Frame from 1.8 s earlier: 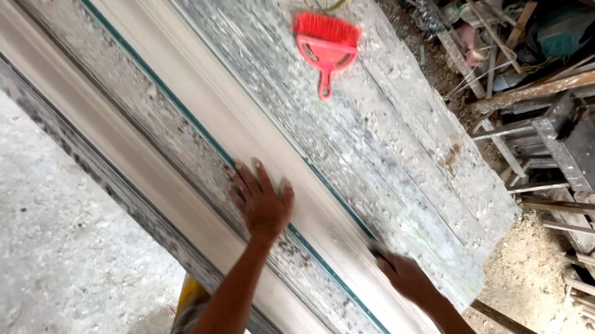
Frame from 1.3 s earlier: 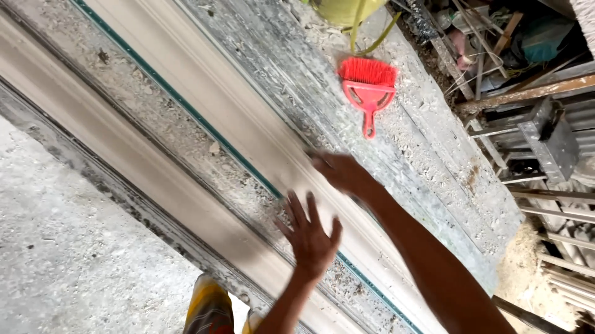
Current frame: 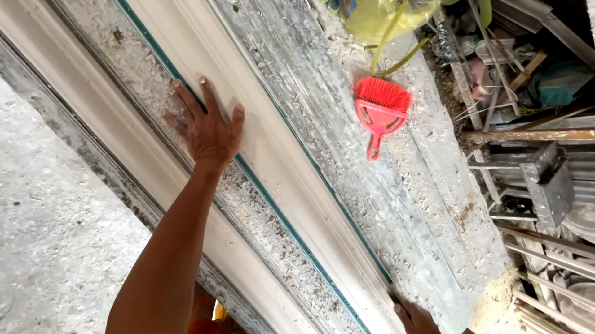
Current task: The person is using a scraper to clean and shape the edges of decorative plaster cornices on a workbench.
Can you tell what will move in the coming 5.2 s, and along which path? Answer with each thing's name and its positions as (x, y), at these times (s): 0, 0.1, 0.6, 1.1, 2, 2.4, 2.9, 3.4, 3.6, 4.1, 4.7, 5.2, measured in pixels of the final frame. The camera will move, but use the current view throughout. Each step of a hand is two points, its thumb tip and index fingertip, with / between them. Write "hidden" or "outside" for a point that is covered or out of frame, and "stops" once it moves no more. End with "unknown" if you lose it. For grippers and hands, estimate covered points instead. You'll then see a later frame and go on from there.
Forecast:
small metal hand scraper: (396, 299) (388, 292) (228, 48) (281, 124) (271, 84) (345, 196) (343, 197) (236, 30) (324, 159) (250, 49) outside (257, 92)
left hand: (242, 105)/(200, 79) (242, 106)/(200, 80) (233, 103)/(201, 85) (192, 49)/(158, 21) (184, 18)/outside (187, 18)/outside (183, 15)/outside (178, 20)/outside (182, 17)/outside (184, 22)/outside outside outside
right hand: (394, 303)/(393, 287) (389, 297)/(389, 284) (222, 51)/(225, 40) (278, 129)/(281, 123) (274, 101)/(277, 99) (345, 201)/(349, 214) (342, 204)/(349, 211) (234, 35)/(243, 53) (324, 167)/(332, 172) (244, 50)/(259, 66) outside (252, 95)/(263, 91)

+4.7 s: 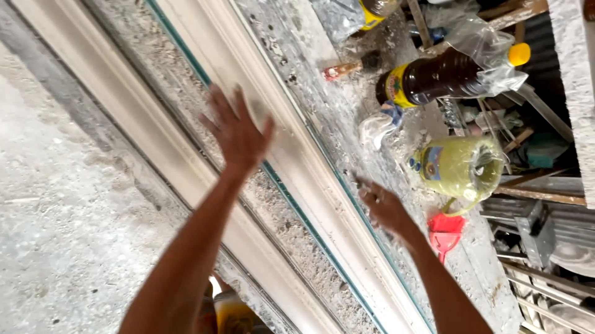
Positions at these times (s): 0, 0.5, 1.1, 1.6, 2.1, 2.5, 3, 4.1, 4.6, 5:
small metal hand scraper: (359, 184) (373, 241) (276, 77) (376, 247) (247, 29) (355, 194) (315, 125) (285, 96) outside (233, 14)
left hand: (271, 111)/(233, 83) (260, 89)/(217, 63) (255, 88)/(215, 62) (260, 87)/(220, 60) (252, 88)/(215, 66) (252, 84)/(220, 67) (257, 84)/(220, 64) outside outside outside
right hand: (361, 192)/(359, 178) (375, 250)/(373, 236) (273, 82)/(273, 74) (379, 257)/(378, 245) (251, 47)/(252, 44) (356, 199)/(359, 207) (317, 128)/(319, 144) (282, 100)/(289, 99) outside (230, 19)/(240, 25)

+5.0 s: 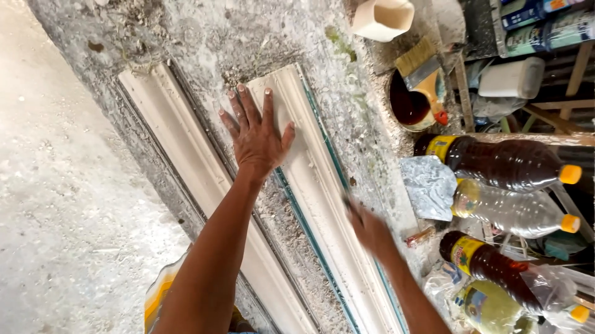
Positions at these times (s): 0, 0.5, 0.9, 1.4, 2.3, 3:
small metal hand scraper: (350, 203) (323, 143) (330, 164) (294, 74) (312, 79) (307, 71)
right hand: (351, 216)/(351, 207) (323, 150)/(323, 136) (329, 172)/(329, 156) (291, 78)/(301, 72) (315, 82)/(311, 94) (311, 79)/(311, 99)

